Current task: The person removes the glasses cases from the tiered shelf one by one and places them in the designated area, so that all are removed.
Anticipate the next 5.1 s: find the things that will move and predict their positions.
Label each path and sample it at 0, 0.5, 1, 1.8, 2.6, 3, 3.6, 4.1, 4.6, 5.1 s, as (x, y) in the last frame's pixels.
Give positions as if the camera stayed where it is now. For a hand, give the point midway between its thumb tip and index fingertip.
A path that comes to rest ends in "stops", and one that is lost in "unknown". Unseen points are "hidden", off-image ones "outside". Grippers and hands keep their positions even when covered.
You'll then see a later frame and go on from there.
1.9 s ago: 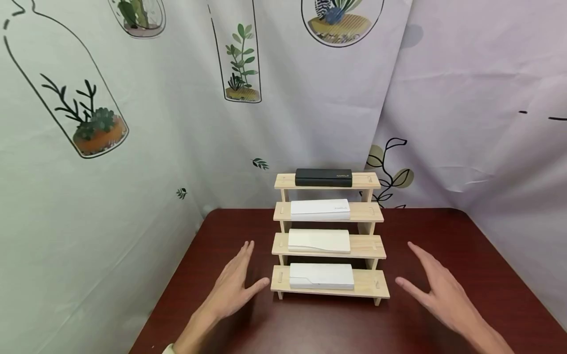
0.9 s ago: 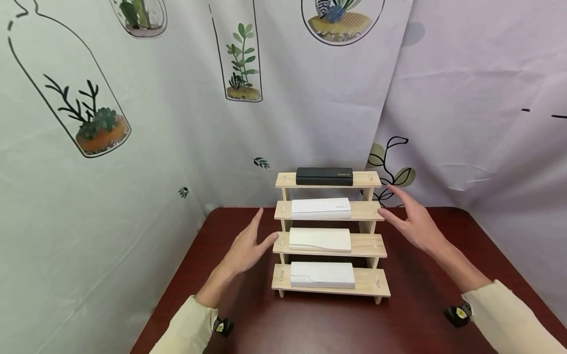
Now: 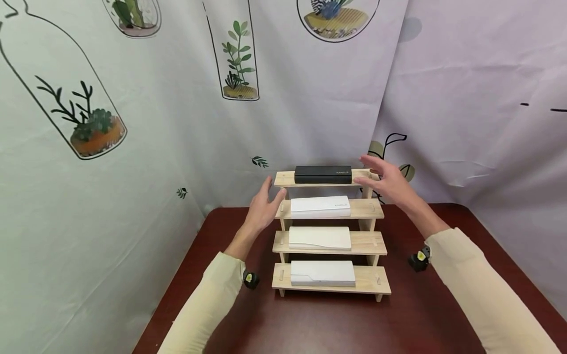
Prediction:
black glasses case: (322, 174) (322, 174) (322, 174) (322, 174) (324, 175) (323, 175) (325, 173) (335, 168) (359, 163) (384, 166)
right hand: (356, 168) (344, 168) (343, 170) (342, 171) (343, 172) (341, 172) (344, 170) (355, 165) (380, 162) (407, 166)

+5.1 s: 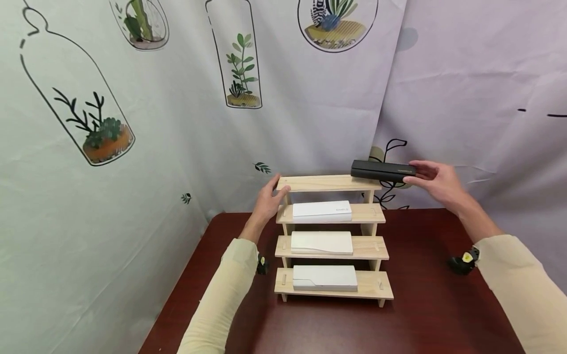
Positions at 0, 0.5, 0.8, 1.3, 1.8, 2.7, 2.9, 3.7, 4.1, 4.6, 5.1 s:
black glasses case: (384, 171) (404, 177) (411, 176) (419, 189) (414, 205) (409, 221) (410, 223) stops
right hand: (407, 171) (428, 178) (436, 180) (443, 193) (438, 208) (431, 223) (430, 225) (430, 227) (431, 229) (432, 232) (434, 235)

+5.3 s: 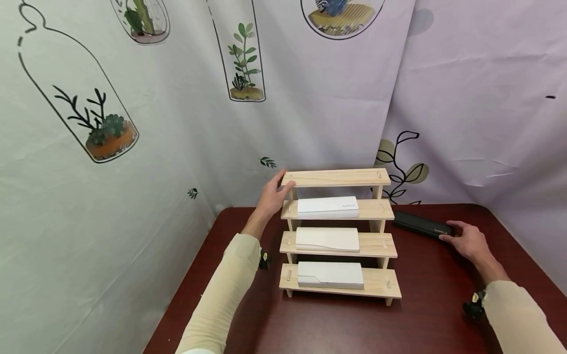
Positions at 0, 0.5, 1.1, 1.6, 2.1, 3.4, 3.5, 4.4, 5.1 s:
right hand: (448, 232) (443, 222) (424, 205) (393, 201) (366, 203) (346, 204) stops

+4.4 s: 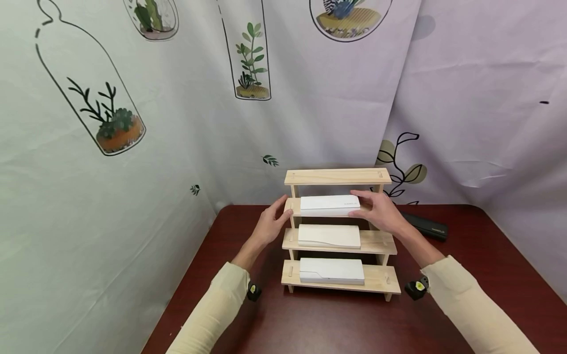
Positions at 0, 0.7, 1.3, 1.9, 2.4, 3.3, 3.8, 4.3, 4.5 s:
white glasses case with logo: (330, 206) (330, 205) (335, 203) (343, 201) (356, 201) (381, 202) (394, 206) (407, 209) (413, 209)
right hand: (349, 204) (349, 205) (354, 203) (365, 201) (377, 200) (404, 203) (418, 208) (434, 212) (441, 213)

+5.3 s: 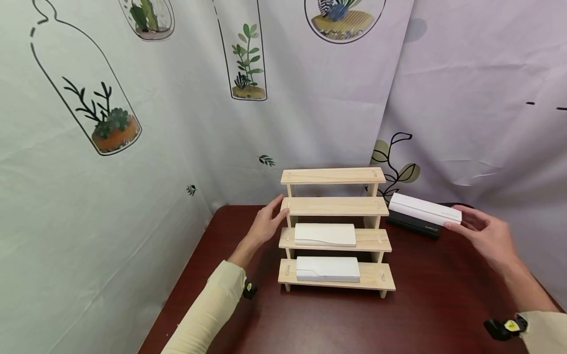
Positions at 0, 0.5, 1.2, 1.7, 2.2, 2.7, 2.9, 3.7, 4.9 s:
white glasses case with logo: (425, 211) (421, 221) (417, 234) (417, 236) stops
right hand: (450, 218) (445, 228) (440, 239) (441, 243) (439, 243) (441, 243) (440, 243) (446, 240) (413, 219)

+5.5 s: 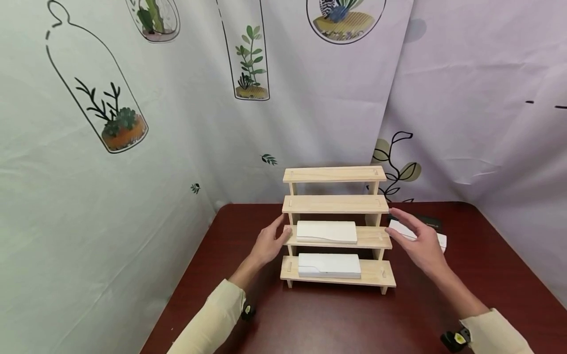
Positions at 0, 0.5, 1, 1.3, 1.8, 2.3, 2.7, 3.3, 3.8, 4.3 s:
right hand: (388, 221) (372, 226) (362, 230) (355, 231) (350, 230) stops

